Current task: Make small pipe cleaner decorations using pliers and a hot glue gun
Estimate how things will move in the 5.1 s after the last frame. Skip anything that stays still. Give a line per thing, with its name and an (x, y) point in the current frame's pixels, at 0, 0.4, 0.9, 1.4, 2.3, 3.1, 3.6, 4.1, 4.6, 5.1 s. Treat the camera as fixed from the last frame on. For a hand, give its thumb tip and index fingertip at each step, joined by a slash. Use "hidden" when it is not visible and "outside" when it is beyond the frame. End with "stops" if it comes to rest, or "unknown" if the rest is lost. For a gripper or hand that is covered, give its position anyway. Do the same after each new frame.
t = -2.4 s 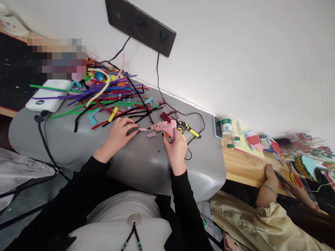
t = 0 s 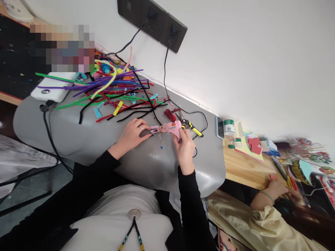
pink hot glue gun: (174, 128) (175, 127) (178, 126) (178, 126) (209, 125) stops
left hand: (151, 131)/(150, 130) (150, 131)/(150, 130) (150, 131)/(150, 130) (150, 132)/(149, 130) (151, 124)/(151, 126) (151, 127)/(152, 129) (141, 123)/(142, 122) (142, 125)/(144, 123) (156, 130)/(155, 130) (154, 133)/(154, 132)
right hand: (177, 136)/(175, 130) (179, 136)/(177, 129) (182, 136)/(180, 129) (182, 135)/(181, 129) (211, 131)/(217, 128) (158, 129)/(156, 130) (154, 130)/(155, 134) (156, 131)/(154, 133) (162, 133)/(160, 128) (158, 135)/(156, 132)

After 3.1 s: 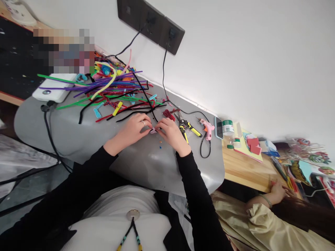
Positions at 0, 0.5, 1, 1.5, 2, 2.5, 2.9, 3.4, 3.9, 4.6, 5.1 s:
pale yellow pipe cleaner: (112, 80) (112, 80) (112, 80) (112, 80) (112, 80) (112, 80) (112, 80) (112, 80) (113, 78) (180, 136) (176, 161)
left hand: (150, 127)/(151, 129) (140, 123)/(141, 122) (141, 124)/(143, 123) (155, 129)/(154, 130) (153, 133)/(153, 132) (153, 134)/(151, 134) (154, 133)/(152, 134) (153, 131)/(153, 131) (110, 89)/(106, 83) (157, 150)/(158, 155) (141, 151)/(143, 153)
right hand: (157, 129)/(155, 129) (153, 130)/(154, 134) (155, 130)/(153, 133) (161, 133)/(159, 128) (157, 135)/(155, 132) (156, 134)/(155, 131) (156, 134)/(153, 135) (156, 132)/(154, 131) (173, 141)/(171, 131) (186, 137)/(178, 131) (192, 143)/(188, 140)

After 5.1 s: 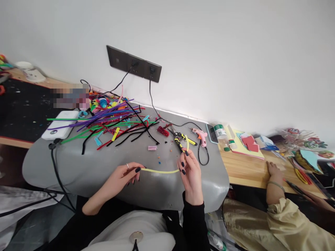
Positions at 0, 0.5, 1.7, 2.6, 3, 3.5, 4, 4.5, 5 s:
pale yellow pipe cleaner: (172, 172) (146, 194) (140, 180) (140, 167) (139, 169) (141, 172) (142, 168) (144, 169) (152, 172)
left hand: (141, 169)/(143, 172) (143, 166)/(143, 166) (138, 160)/(137, 160) (122, 152)/(121, 155) (122, 152)/(119, 156) (130, 160)/(127, 161) (130, 157)/(131, 156) (129, 159)/(130, 160) (141, 170)/(144, 166)
right hand: (185, 152)/(182, 150) (150, 166)/(149, 174) (144, 171)/(145, 177) (156, 171)/(153, 174) (157, 174)/(153, 183) (155, 181)/(154, 185) (155, 180)/(154, 177) (157, 177)/(156, 176) (168, 173)/(164, 176)

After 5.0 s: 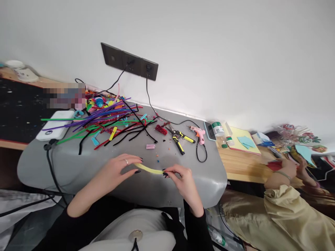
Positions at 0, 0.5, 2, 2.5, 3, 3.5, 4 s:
pale yellow pipe cleaner: (150, 170) (164, 127) (156, 108) (156, 110) (157, 109) (160, 112) (158, 112)
left hand: (139, 168)/(143, 164) (160, 128)/(160, 131) (154, 105)/(151, 106) (155, 107)/(149, 109) (155, 109)/(150, 109) (156, 112)/(157, 113) (155, 112)/(157, 113)
right hand: (166, 171)/(163, 174) (170, 121)/(169, 122) (160, 109)/(158, 109) (160, 111)/(158, 108) (161, 109)/(161, 109) stops

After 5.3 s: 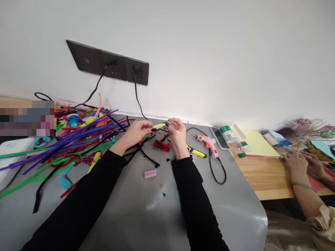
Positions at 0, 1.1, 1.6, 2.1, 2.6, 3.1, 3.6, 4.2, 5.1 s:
left hand: (158, 129)/(155, 129) (158, 124)/(154, 126) (157, 123)/(152, 125) (154, 122)/(157, 121) (154, 125)/(157, 125) (156, 129)/(158, 128) (153, 125)/(157, 126) stops

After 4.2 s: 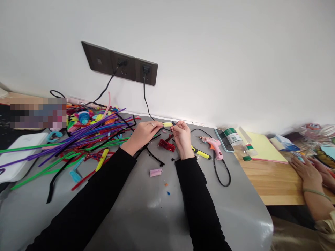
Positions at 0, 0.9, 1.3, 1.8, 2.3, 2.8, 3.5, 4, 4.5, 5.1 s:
pale yellow pipe cleaner: (167, 124) (167, 124) (166, 124) (165, 124) (165, 122) (163, 122) (161, 126) (161, 127) (159, 125) (158, 123)
left hand: (161, 126)/(163, 127) (159, 125)/(162, 127) (157, 124)/(160, 126) (157, 122)/(160, 122) (157, 122)/(160, 122) (158, 122)/(161, 120) (154, 123)/(160, 126) (158, 125)/(162, 126) (155, 121)/(159, 123) (159, 119)/(158, 121)
right hand: (173, 125)/(179, 125) (172, 125)/(178, 125) (172, 125)/(178, 126) (171, 125)/(177, 126) (170, 122)/(171, 119) (168, 121)/(166, 121) (166, 126)/(161, 127) (166, 126)/(162, 129) (162, 126)/(157, 123) (163, 126)/(156, 119)

